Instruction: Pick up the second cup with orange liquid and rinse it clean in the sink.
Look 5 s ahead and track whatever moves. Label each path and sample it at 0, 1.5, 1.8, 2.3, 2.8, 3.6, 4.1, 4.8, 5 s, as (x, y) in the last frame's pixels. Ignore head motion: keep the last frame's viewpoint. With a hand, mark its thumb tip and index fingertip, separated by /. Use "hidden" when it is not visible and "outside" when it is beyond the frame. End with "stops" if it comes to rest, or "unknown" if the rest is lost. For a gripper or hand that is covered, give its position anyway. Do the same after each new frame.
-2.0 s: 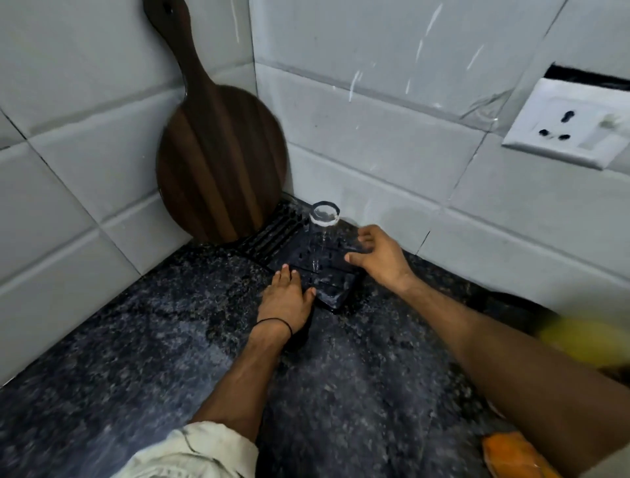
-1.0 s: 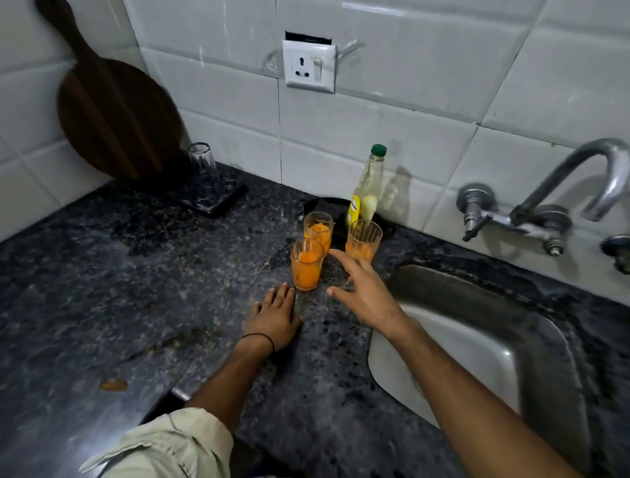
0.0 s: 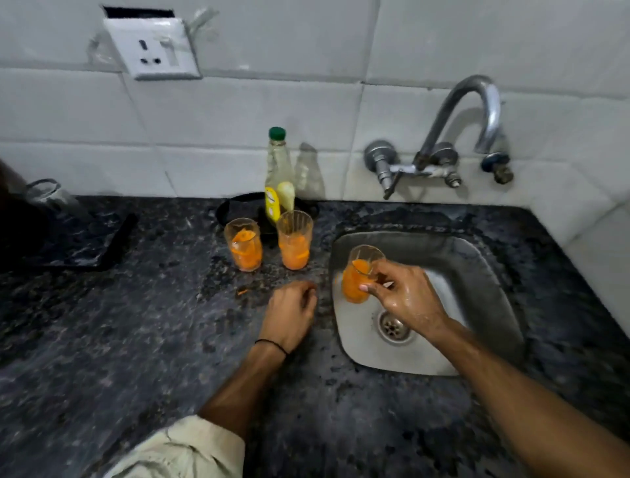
smooth clear drinking glass: (360, 274) (417, 250) (420, 253) (417, 252) (417, 269) (415, 259) stops
left hand: (310, 290)/(315, 288) (413, 237)/(428, 245) (419, 237)/(427, 240) (412, 245)/(430, 243) (412, 257)/(426, 260) (411, 252)/(425, 252) (419, 255)/(430, 253) (409, 257)/(431, 264) (409, 251)/(423, 250)
right hand: (359, 287)/(362, 274) (443, 237)/(443, 237) (430, 232)/(445, 244) (428, 247)/(440, 252) (429, 260)/(451, 262) (432, 268)/(422, 258) (430, 253)/(437, 262) (437, 275)/(439, 276) (422, 247)/(438, 265)

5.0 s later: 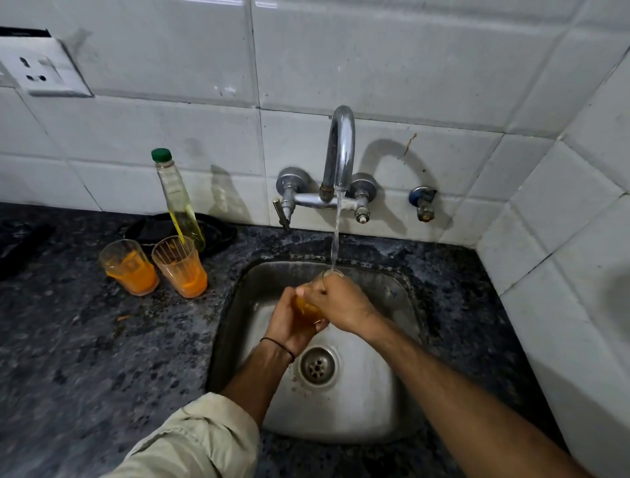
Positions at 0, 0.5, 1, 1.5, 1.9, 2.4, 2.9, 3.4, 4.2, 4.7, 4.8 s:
smooth clear drinking glass: (312, 302) (315, 297) (318, 321) (313, 318) (325, 313) (327, 304) (320, 297) (313, 304) stops
left hand: (300, 288)/(320, 288) (302, 281)/(312, 282) (332, 305)/(329, 301) (315, 301)/(330, 311) (322, 288)/(346, 305) (326, 289)/(345, 301) (310, 287)/(330, 295) (299, 290)/(314, 293) (298, 288)/(306, 291) (300, 292)/(316, 302) (295, 289)/(306, 295)
right hand: (294, 287)/(308, 309) (318, 266)/(316, 293) (311, 306)/(304, 312) (298, 293)/(313, 314) (314, 295)/(338, 308) (309, 296)/(336, 308) (323, 312)/(335, 314) (339, 323)/(317, 322) (311, 296)/(306, 291) (340, 317)/(328, 323) (319, 328)/(319, 329)

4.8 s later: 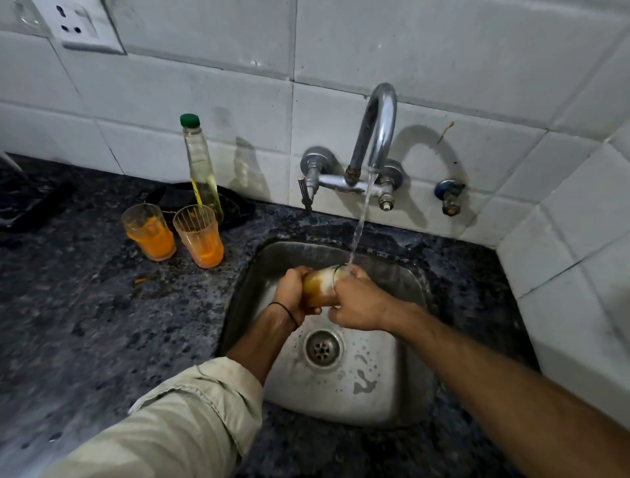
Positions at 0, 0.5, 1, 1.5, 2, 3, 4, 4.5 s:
smooth clear drinking glass: (325, 287) (328, 304) (327, 307) (324, 295) (338, 279) (336, 277) (329, 278) (328, 291)
left hand: (310, 271)/(321, 278) (322, 248)/(313, 265) (311, 264)/(307, 280) (325, 282)/(335, 282) (329, 264)/(352, 262) (331, 258)/(351, 260) (320, 267)/(337, 266) (326, 275)/(342, 275)
right hand: (332, 310)/(333, 312) (352, 292)/(323, 293) (333, 287)/(325, 294) (325, 290)/(316, 291) (328, 254)/(341, 280) (317, 256)/(331, 275) (310, 286)/(322, 293) (314, 286)/(324, 299)

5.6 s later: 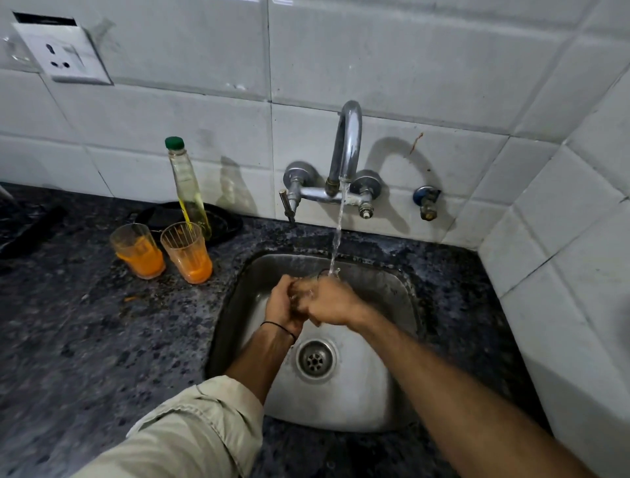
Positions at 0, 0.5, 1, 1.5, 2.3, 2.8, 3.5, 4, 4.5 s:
smooth clear drinking glass: (309, 296) (313, 301) (317, 296) (318, 299) (319, 306) (311, 308) (310, 301) (312, 303) (318, 289)
left hand: (297, 279)/(306, 286) (303, 280)/(314, 288) (296, 276)/(306, 283) (304, 282)/(310, 288) (299, 287)/(305, 294) (292, 289)/(303, 295) (295, 285)/(296, 290) (299, 290)/(316, 292) (314, 279)/(330, 280)
right hand: (309, 314)/(297, 308) (331, 324)/(309, 305) (315, 321)/(304, 302) (316, 322)/(301, 314) (312, 329)/(291, 316) (301, 313)/(297, 309) (304, 321)/(293, 311) (310, 273)/(313, 277) (317, 279)/(309, 270)

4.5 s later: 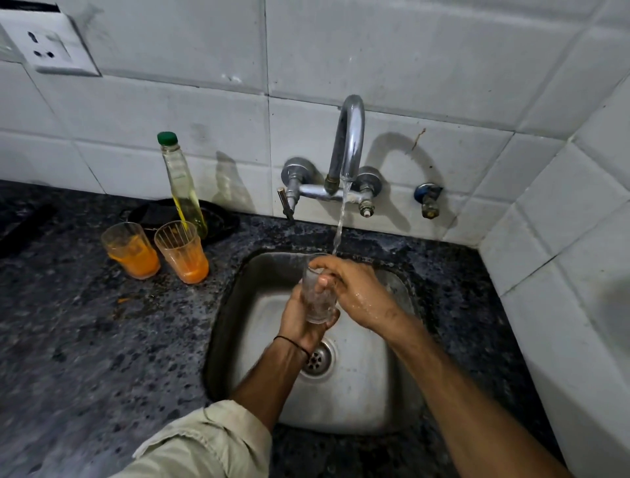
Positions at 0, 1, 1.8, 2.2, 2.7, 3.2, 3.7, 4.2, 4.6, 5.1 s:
smooth clear drinking glass: (319, 290) (327, 287) (339, 282) (334, 280) (331, 269) (322, 275) (318, 276) (322, 279) (330, 272) (320, 271)
left hand: (314, 279)/(331, 280) (316, 283)/(334, 280) (336, 270)/(344, 246) (348, 299)/(344, 257) (347, 289)/(336, 262) (328, 301)/(315, 264) (330, 295)/(322, 255) (300, 268)/(306, 258) (289, 195)/(285, 193) (336, 293)/(323, 248)
right hand: (318, 281)/(309, 271) (309, 286)/(318, 291) (344, 283)/(348, 287) (340, 286)/(336, 289) (325, 281)/(328, 287) (329, 274)/(322, 273) (328, 242)/(298, 262) (301, 263)/(325, 276) (317, 238)/(340, 265) (343, 248)/(310, 267)

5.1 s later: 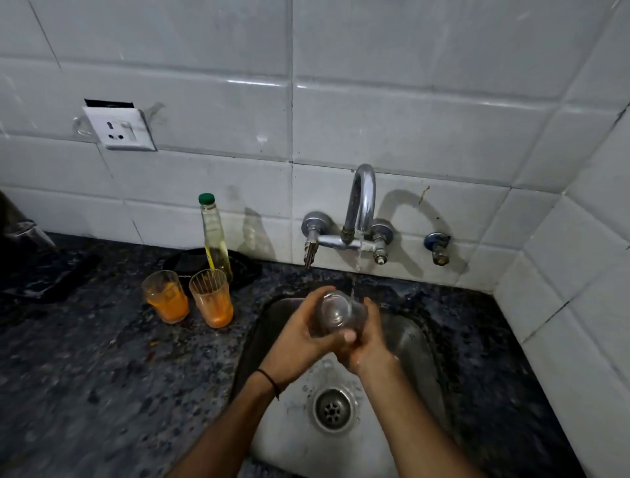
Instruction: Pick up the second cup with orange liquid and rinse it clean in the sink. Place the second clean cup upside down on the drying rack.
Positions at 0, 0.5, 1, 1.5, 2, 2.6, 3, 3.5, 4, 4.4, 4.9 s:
smooth clear drinking glass: (339, 315) (334, 332) (333, 336) (271, 311) (45, 258) outside outside outside stops
ribbed clear drinking glass: (212, 298) (212, 298) (212, 298) (212, 298) (212, 298) (212, 298) (212, 298) (212, 298) (212, 298) (210, 296) (273, 312)
left hand: (354, 336)/(341, 294) (354, 335)/(333, 293) (350, 345)/(334, 298) (196, 316)/(207, 315) outside outside outside outside/(3, 324) (159, 367)/(168, 356) (178, 379)/(186, 347) (225, 325)/(231, 319)
right hand: (359, 293)/(328, 312) (349, 351)/(346, 334) (313, 356)/(329, 322) (266, 303)/(252, 315) (33, 251)/(31, 268) outside outside/(16, 260) (9, 290)/(25, 275) (201, 315)/(215, 288) (194, 308)/(207, 301) (260, 321)/(274, 324)

